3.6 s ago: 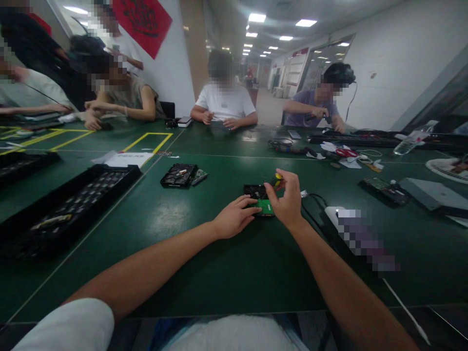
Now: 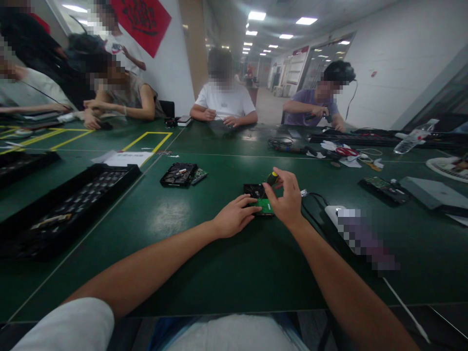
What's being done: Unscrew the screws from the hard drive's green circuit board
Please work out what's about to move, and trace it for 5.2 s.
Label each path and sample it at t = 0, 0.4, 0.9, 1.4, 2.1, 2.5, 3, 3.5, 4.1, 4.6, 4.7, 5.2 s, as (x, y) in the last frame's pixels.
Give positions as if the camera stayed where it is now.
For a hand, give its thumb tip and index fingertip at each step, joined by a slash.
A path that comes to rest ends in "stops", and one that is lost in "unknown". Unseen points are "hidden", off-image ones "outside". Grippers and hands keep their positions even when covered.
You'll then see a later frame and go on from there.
right hand: (269, 184)/(274, 167) (268, 185)/(274, 168) (270, 184)/(274, 168) (271, 182)/(275, 169) (271, 163)/(270, 166) (262, 169)/(262, 172) (270, 170)/(268, 172) (281, 176)/(276, 169) (273, 183)/(277, 167) (273, 182)/(280, 166) (273, 182)/(281, 167) (270, 182)/(276, 169)

